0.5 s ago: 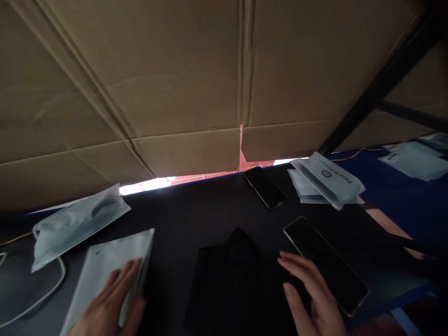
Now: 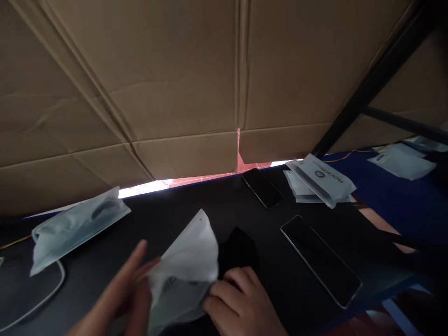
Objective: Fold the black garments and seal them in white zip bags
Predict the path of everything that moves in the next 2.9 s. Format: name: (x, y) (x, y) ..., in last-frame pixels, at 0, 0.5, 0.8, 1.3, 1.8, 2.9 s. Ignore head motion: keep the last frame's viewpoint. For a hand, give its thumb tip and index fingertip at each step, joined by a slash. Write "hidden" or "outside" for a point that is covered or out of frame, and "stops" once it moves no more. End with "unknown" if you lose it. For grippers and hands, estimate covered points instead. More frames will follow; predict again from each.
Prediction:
black garment: (234, 266) (224, 273) (229, 277) (236, 270) (240, 265) (240, 279)
white zip bag: hidden hidden (190, 265) (197, 273) (190, 279) (194, 287)
right hand: (206, 295)/(203, 308) (222, 319)/(216, 287) (243, 287)/(232, 266) (197, 306)/(208, 296) (196, 300)/(193, 278) (244, 286)/(242, 264)

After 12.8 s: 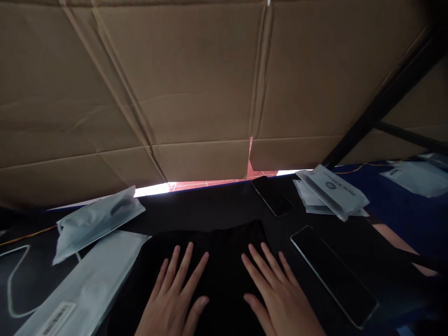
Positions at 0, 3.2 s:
black garment: (214, 285) (229, 293)
left hand: (200, 293)/(206, 257) (235, 330)/(236, 286)
right hand: (250, 291)/(240, 259) (264, 304)/(252, 272)

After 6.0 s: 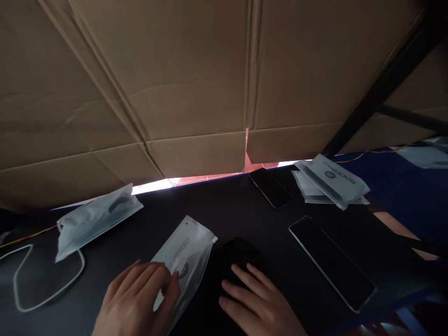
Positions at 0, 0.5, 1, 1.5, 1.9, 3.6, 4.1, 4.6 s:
black garment: (224, 280) (228, 278) (230, 279) (225, 277) (212, 286) (217, 281) stops
white zip bag: (178, 273) (191, 275) (191, 280) (189, 278) (201, 282) hidden (213, 277) (213, 282)
left hand: (176, 278)/(172, 288) (192, 287)/(202, 294) (203, 298)/(208, 315) (200, 314)/(205, 265) outside/(223, 268) unknown
right hand: (228, 327)/(221, 297) (206, 318)/(201, 316) outside/(190, 330) (210, 319)/(205, 309) outside/(196, 307) (210, 305)/(204, 297) (207, 314)/(207, 307) (250, 288)/(245, 268)

